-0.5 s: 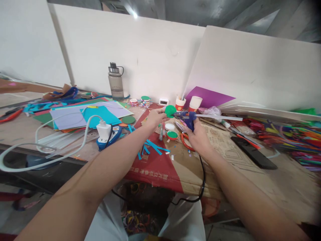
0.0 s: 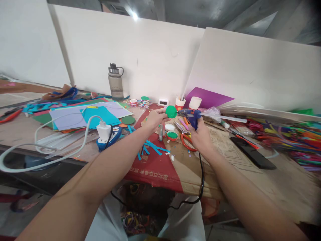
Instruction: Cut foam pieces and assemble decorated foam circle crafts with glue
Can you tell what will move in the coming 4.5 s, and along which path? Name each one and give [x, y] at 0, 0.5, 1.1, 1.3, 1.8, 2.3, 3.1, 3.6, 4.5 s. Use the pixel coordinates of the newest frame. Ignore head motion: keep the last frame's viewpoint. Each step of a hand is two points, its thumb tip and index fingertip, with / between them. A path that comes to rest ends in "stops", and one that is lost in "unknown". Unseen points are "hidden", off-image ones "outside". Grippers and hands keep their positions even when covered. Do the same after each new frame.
blue hot glue gun: [194, 117] [194, 116] [191, 118] [191, 118] [189, 119] [192, 118] [214, 121] [216, 126] [219, 137]
green foam circle: [171, 112] [174, 116] [171, 113] [171, 113] [174, 116] [171, 114] [169, 113] [171, 114] [184, 114]
right hand: [189, 125]/[190, 116] [189, 124]/[190, 115] [185, 125]/[187, 116] [186, 125]/[188, 116] [185, 126]/[185, 118] [186, 125]/[188, 115] [205, 124]/[206, 125] unknown

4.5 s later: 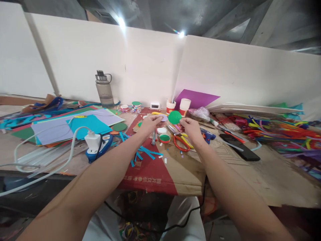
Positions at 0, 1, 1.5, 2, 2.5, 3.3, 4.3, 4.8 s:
green foam circle: [175, 117] [173, 116] [171, 117] [170, 117] [173, 119] [173, 119] [171, 123] [158, 109]
lavender foam circle: [164, 118] [172, 122] [171, 122] [171, 122] [173, 124] [173, 125] [171, 127] [157, 114]
left hand: [166, 119]/[165, 118] [171, 124]/[164, 125] [171, 122]/[163, 124] [169, 122]/[164, 118] [173, 124]/[168, 125] [175, 125]/[171, 127] [173, 128]/[171, 131] [160, 113]/[158, 115]
right hand: [178, 120]/[180, 124] [177, 123]/[177, 125] [174, 124]/[175, 127] [176, 120]/[173, 125] [173, 123]/[177, 128] [174, 122]/[178, 129] [172, 124]/[174, 128] [176, 121]/[174, 127]

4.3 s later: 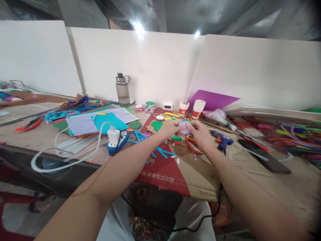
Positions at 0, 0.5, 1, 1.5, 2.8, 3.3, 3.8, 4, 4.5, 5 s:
green foam circle: [185, 123] [173, 108] hidden hidden hidden hidden hidden hidden hidden hidden
lavender foam circle: [185, 127] [172, 114] [162, 126] stops
cut paper cup with green foam top: [177, 139] [177, 139] [178, 139] [179, 133] [183, 124] [183, 127] [180, 123] stops
left hand: [187, 128]/[185, 131] [174, 112]/[172, 114] [159, 125]/[161, 125] [169, 116]/[169, 120] [182, 119]/[182, 122] [181, 116]/[187, 125] [179, 118]/[184, 115] stops
right hand: [186, 124]/[188, 129] [190, 121]/[188, 127] [175, 142]/[179, 134] [179, 140]/[178, 127] [187, 125]/[186, 118] [184, 132]/[181, 120] [187, 126]/[187, 114] [185, 128]/[184, 116] [183, 130]/[180, 118] [181, 132]/[177, 123]

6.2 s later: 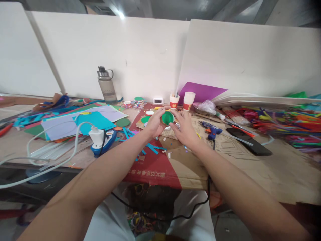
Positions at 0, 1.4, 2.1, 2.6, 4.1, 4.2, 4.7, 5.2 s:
cut paper cup with green foam top: [168, 118] [168, 117] [168, 117] [167, 115] [151, 107] [150, 107] [160, 113] [162, 114]
teal utility knife: hidden hidden hidden hidden [154, 137] [155, 132] [186, 113] [187, 114]
left hand: [166, 110]/[169, 108] [168, 108]/[174, 107] [168, 109]/[173, 107] [166, 108]/[171, 107] [147, 101]/[152, 98] [147, 101]/[152, 97] [159, 105]/[165, 105] [159, 104]/[166, 104]
right hand: [171, 123]/[169, 111] [170, 123]/[167, 111] [169, 125]/[166, 114] [169, 126]/[165, 121] [157, 136]/[152, 136] [158, 132]/[154, 131] [175, 109]/[173, 110] [175, 110]/[171, 109]

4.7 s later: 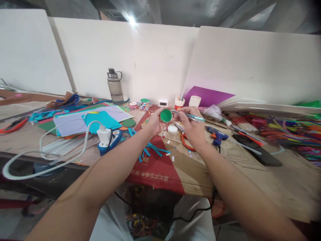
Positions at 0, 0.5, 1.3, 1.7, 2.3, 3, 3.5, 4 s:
cut paper cup with green foam top: [166, 116] [167, 116] [169, 118] [169, 118] [170, 119] [171, 120] [170, 119] [168, 117]
left hand: [165, 107]/[171, 107] [165, 106]/[172, 107] [167, 108]/[172, 110] [168, 110]/[174, 109] [170, 110]/[172, 112] [170, 111]/[174, 113] [169, 110]/[176, 110] [167, 107]/[174, 108]
right hand: [181, 113]/[179, 113] [181, 113]/[177, 112] [179, 115]/[176, 114] [179, 115]/[176, 113] [178, 115]/[174, 114] [177, 116]/[173, 115] [176, 117]/[173, 117] [174, 118]/[171, 120]

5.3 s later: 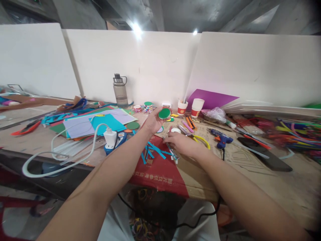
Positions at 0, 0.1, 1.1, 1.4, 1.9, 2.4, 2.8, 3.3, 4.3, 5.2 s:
cut paper cup with green foam top: [164, 114] [165, 114] [172, 120] [172, 119] [165, 114] [171, 121] [172, 121] [173, 122] [173, 121] [172, 119]
teal utility knife: [172, 153] [170, 153] [198, 120] [201, 120] [175, 140] [196, 123] [196, 123] [195, 123] [201, 121] [199, 121]
left hand: [163, 107]/[167, 107] [163, 106]/[167, 107] [173, 113]/[178, 114] [171, 109]/[177, 113] [162, 106]/[169, 108] [172, 113]/[176, 115] [174, 114]/[178, 116] [175, 115]/[178, 117] [174, 114]/[178, 115] [171, 111]/[177, 114]
right hand: [170, 143]/[164, 145] [168, 145]/[165, 148] [184, 118]/[183, 116] [186, 117]/[185, 117] [169, 138]/[164, 137] [182, 119]/[181, 119] [182, 119]/[181, 119] [182, 119]/[181, 120] [186, 117]/[185, 120] [182, 120]/[182, 125]

